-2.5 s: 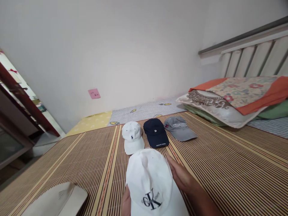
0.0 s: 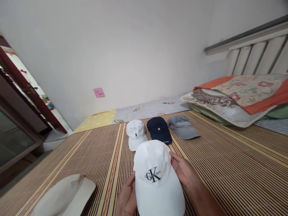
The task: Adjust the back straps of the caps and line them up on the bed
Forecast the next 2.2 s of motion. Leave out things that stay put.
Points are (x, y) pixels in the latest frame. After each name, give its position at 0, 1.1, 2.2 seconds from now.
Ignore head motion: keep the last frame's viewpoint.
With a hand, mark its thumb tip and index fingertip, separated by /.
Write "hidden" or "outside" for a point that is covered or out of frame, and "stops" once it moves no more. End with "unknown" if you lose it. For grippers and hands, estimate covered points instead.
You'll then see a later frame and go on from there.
white CK logo cap: (157, 178) (159, 184) (160, 185)
left hand: (138, 171)/(143, 168) (138, 171)/(140, 175) (129, 166)/(134, 167)
right hand: (167, 152)/(166, 152) (171, 169)/(168, 170) (174, 152)/(174, 150)

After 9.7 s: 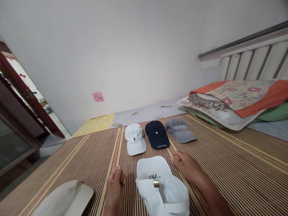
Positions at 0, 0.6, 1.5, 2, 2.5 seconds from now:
white CK logo cap: (161, 187) (162, 188) (155, 191) (160, 196) (163, 198)
left hand: (123, 164)/(120, 177) (148, 189)/(148, 174) (137, 177)/(138, 191) unknown
right hand: (171, 158)/(170, 156) (170, 163)/(169, 170) (164, 191)/(169, 196) (161, 181)/(167, 188) (160, 180)/(165, 187)

